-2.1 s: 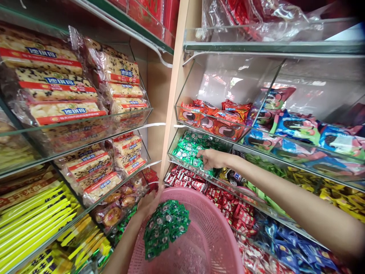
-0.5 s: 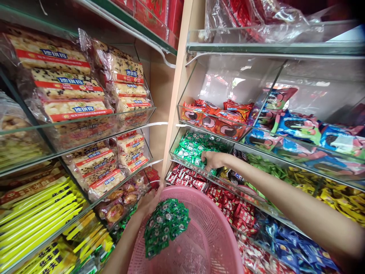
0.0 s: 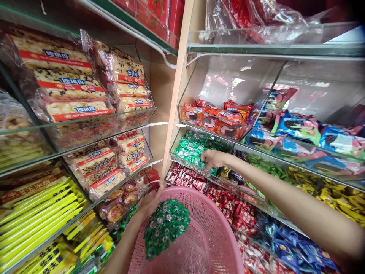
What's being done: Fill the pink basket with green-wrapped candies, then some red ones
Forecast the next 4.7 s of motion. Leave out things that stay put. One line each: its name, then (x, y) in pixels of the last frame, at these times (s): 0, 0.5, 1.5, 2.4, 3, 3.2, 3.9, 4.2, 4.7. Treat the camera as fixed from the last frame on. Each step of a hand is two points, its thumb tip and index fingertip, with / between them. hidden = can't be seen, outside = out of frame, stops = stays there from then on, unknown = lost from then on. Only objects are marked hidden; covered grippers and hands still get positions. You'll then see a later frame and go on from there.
pink plastic basket: (186, 244) (186, 243) (186, 243) (187, 247) (188, 250) (188, 250) (188, 251) (189, 252) (189, 248)
first handful of green candies: (203, 162) (203, 152) (205, 152) (184, 209) hidden hidden hidden hidden hidden
right hand: (207, 171)/(203, 163) (206, 158)/(202, 148) (198, 161)/(197, 158) (193, 209)/(185, 208) (192, 227)/(185, 209) (192, 225)/(188, 210) (207, 247)/(208, 246) (205, 238)/(205, 241) (202, 226)/(201, 229)

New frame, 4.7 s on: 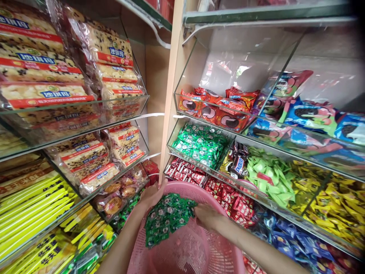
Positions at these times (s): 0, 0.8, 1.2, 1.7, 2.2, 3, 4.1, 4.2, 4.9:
pink plastic basket: (185, 239) (186, 232) (186, 232) (185, 231) (185, 231) (186, 239) (185, 243) (186, 243) (185, 239)
second handful of green candies: hidden hidden hidden hidden (198, 151) (198, 151) (183, 199) (184, 200) hidden
right hand: (199, 218)/(198, 221) (196, 157)/(191, 148) (198, 157)/(188, 155) (198, 156)/(194, 151) (195, 159)/(199, 156) (195, 154)/(198, 151) (188, 197)/(182, 193) (187, 200)/(184, 192) (187, 205)/(187, 202)

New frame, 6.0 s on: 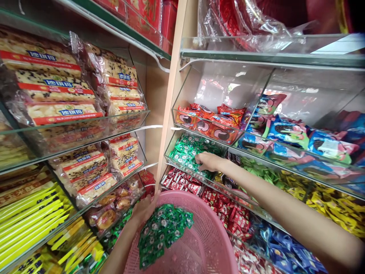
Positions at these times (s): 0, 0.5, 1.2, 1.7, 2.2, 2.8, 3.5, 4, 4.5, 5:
right hand: (201, 169)/(199, 165) (192, 168)/(193, 167) (191, 169)/(191, 166) (201, 169)/(199, 163) (203, 172)/(199, 163) (203, 180)/(200, 171) (199, 176)/(198, 169) (196, 174)/(196, 167) (196, 170)/(196, 164) (197, 169)/(197, 163)

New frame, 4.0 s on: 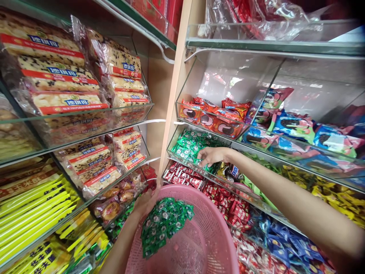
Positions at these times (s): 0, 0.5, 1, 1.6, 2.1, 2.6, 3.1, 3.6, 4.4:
pink plastic basket: (182, 241) (182, 241) (182, 240) (181, 238) (182, 242) (181, 244) (181, 245) (183, 247) (189, 256)
third handful of green candies: (199, 161) (201, 157) (202, 156) (201, 159) (178, 186) (172, 200) hidden hidden hidden
left hand: (159, 187)/(155, 197) (159, 187)/(154, 197) (159, 186)/(154, 197) (159, 185)/(154, 196) (160, 185)/(155, 195) (160, 186)/(155, 197) (161, 186)/(155, 197) (163, 186)/(156, 197) (170, 190)/(162, 199)
right hand: (199, 168)/(198, 162) (198, 164)/(198, 159) (199, 163)/(199, 157) (200, 167)/(200, 161) (180, 192)/(177, 187) (176, 196)/(170, 198) (177, 204)/(171, 197) (177, 208)/(173, 201) (182, 208)/(181, 201)

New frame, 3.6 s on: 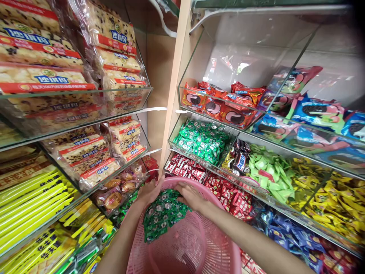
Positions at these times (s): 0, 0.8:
pink plastic basket: (184, 235) (190, 244)
left hand: (164, 178)/(157, 188) (172, 182)/(164, 189)
right hand: (179, 199)/(174, 192) (183, 199)/(182, 192)

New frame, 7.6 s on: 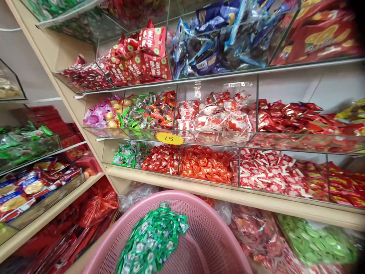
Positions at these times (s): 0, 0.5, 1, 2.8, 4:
pink plastic basket: hidden hidden (149, 232) (147, 229) (148, 241)

